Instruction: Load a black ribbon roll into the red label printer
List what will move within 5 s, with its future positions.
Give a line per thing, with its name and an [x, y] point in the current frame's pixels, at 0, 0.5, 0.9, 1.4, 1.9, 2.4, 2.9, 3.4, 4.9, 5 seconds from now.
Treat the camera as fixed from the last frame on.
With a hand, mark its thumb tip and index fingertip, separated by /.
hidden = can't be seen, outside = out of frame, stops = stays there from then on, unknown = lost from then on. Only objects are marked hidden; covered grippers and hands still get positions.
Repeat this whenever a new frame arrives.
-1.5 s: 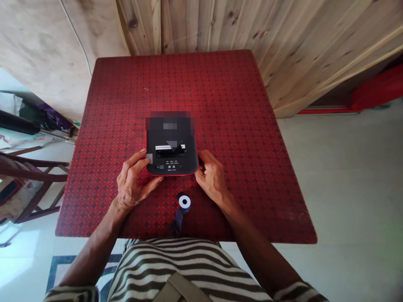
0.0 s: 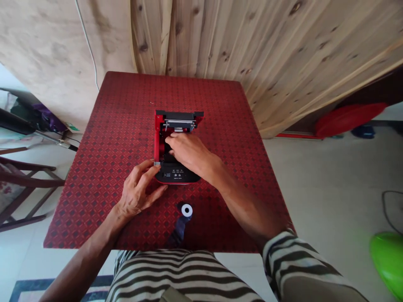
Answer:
black ribbon roll with white core: [173, 148] [191, 146] [220, 146] stops
dark blue-black ribbon roll with white core: [186, 211] [186, 211] [186, 211] [186, 211] [204, 191] [173, 152] [171, 152] [173, 153] hidden hidden
left hand: [164, 184]/[160, 165] [163, 183]/[160, 165] [164, 182]/[160, 164] [166, 185]/[159, 165] [166, 184]/[160, 165] [164, 185]/[160, 165] [165, 184]/[161, 165] [165, 184]/[161, 164] [175, 190]/[176, 154] [175, 191]/[176, 155]
right hand: [172, 147]/[167, 149] [193, 149]/[190, 142] [216, 148]/[220, 143] [204, 202]/[204, 193] [194, 199]/[185, 186] [178, 151]/[173, 150] [179, 151]/[170, 152] [175, 148]/[169, 148] [181, 173]/[173, 174] [181, 172]/[174, 172]

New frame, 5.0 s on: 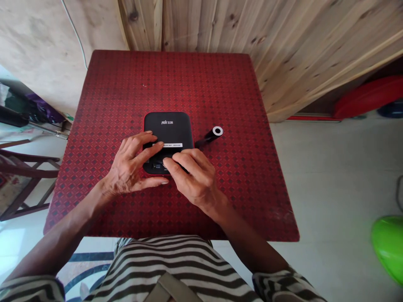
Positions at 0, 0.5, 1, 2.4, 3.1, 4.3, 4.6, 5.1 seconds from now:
black ribbon roll with white core: [215, 133] [215, 133] [215, 133] [215, 133] [215, 133] [215, 133] [216, 132] [166, 139]
dark blue-black ribbon roll with white core: hidden hidden hidden [167, 140] [163, 138] [191, 186] stops
left hand: [166, 183]/[165, 145] [165, 180]/[158, 148] [157, 174]/[148, 157] [156, 174]/[145, 158] [157, 175]/[149, 156] stops
right hand: [171, 164]/[163, 164] [204, 167]/[196, 168] [190, 171]/[183, 166] [197, 168]/[189, 162] [166, 138]/[163, 140] [223, 150]/[227, 135] [210, 139]/[212, 129] [178, 139]/[164, 138]

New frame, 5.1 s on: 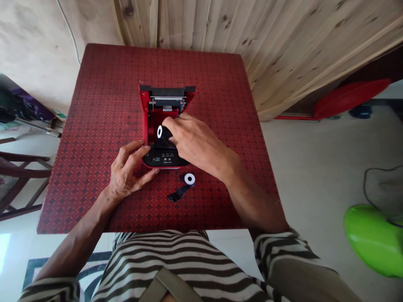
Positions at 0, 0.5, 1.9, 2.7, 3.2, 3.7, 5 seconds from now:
red label printer with black hinged lid: [166, 133] [167, 133] [166, 137] [157, 134] stops
left hand: [157, 169]/[150, 147] [157, 169]/[149, 148] [158, 159]/[165, 135] [143, 129]/[151, 118] unknown
right hand: [177, 132]/[163, 132] [170, 131]/[159, 130] [176, 156]/[166, 159] [198, 102]/[196, 108] unknown

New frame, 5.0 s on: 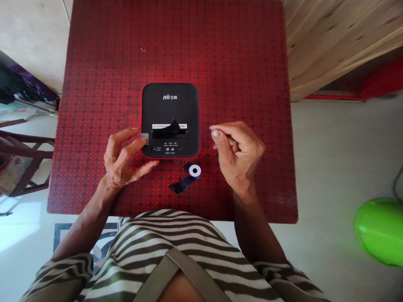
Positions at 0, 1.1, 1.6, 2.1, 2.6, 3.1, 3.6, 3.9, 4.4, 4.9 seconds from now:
red label printer with black hinged lid: [170, 121] [171, 122] [170, 119] [169, 119] [167, 119] [167, 113] [169, 113] stops
black ribbon roll with white core: hidden hidden [167, 120] [164, 118] [244, 89] [222, 117] stops
dark blue-black ribbon roll with white core: [194, 170] [194, 170] [194, 170] [194, 170] [194, 170] [194, 170] [193, 169] [208, 140] [164, 121] [167, 122]
right hand: [216, 131]/[207, 132] [205, 132]/[200, 135] [198, 124]/[190, 123] [165, 115]/[160, 117] [223, 104]/[232, 88] [214, 129]/[226, 114] [189, 176]/[189, 164] [204, 153]/[192, 131] [168, 119]/[165, 124] [169, 115]/[164, 121]

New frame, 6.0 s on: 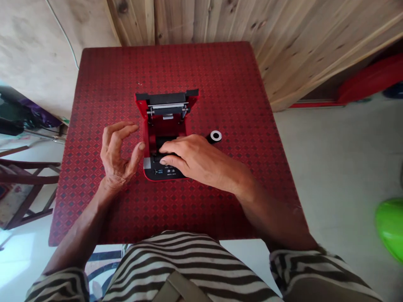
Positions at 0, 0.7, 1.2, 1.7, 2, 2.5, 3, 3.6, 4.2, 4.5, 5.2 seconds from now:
dark blue-black ribbon roll with white core: [165, 145] [165, 145] [165, 145] [165, 145] [165, 145] [165, 145] [165, 145] [165, 145] [165, 145] [165, 141] [195, 140]
left hand: [144, 144]/[141, 128] [137, 125]/[127, 98] [152, 135]/[161, 107] [164, 187]/[166, 148] [169, 189]/[168, 149] [159, 187]/[147, 165] [156, 180]/[149, 165] [155, 179]/[147, 163] stops
right hand: [160, 160]/[161, 161] [174, 150]/[165, 156] [164, 171]/[163, 167] [167, 172]/[164, 167] [168, 170]/[164, 165] [196, 182]/[201, 162] [183, 178]/[190, 161] [183, 178]/[191, 158] [189, 144]/[175, 139] [165, 134]/[160, 136] [198, 148]/[193, 139]

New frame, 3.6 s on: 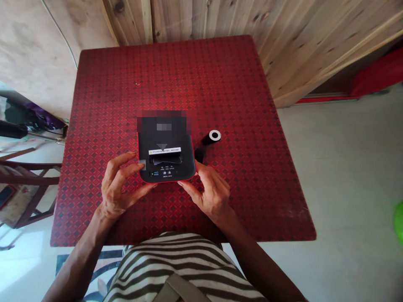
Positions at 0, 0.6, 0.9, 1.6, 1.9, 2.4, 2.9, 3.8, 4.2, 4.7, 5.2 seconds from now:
black ribbon roll with white core: [213, 137] [213, 137] [213, 137] [213, 137] [213, 137] [213, 137] [212, 136] [155, 146] [158, 143] [160, 147] [160, 150]
dark blue-black ribbon roll with white core: [159, 147] [159, 147] [161, 142] [187, 143] [243, 169] [218, 180] [218, 180] [218, 180] [218, 180] [218, 180] hidden
left hand: [152, 181]/[142, 165] [154, 180]/[143, 166] [155, 182]/[143, 166] [155, 180]/[144, 164] [155, 179]/[144, 162] [155, 179]/[144, 163] [155, 179]/[144, 163] [154, 182]/[143, 164] [155, 182]/[145, 164] [154, 183]/[143, 164] [136, 127]/[122, 90]
right hand: [180, 180]/[187, 159] [184, 146]/[170, 141] [161, 135]/[157, 137] [191, 150]/[185, 141] [232, 174]/[239, 167] [235, 172]/[232, 160] [209, 144]/[209, 134] [164, 141]/[159, 147] [166, 141]/[162, 147] [173, 141]/[156, 146] [167, 163]/[162, 166]

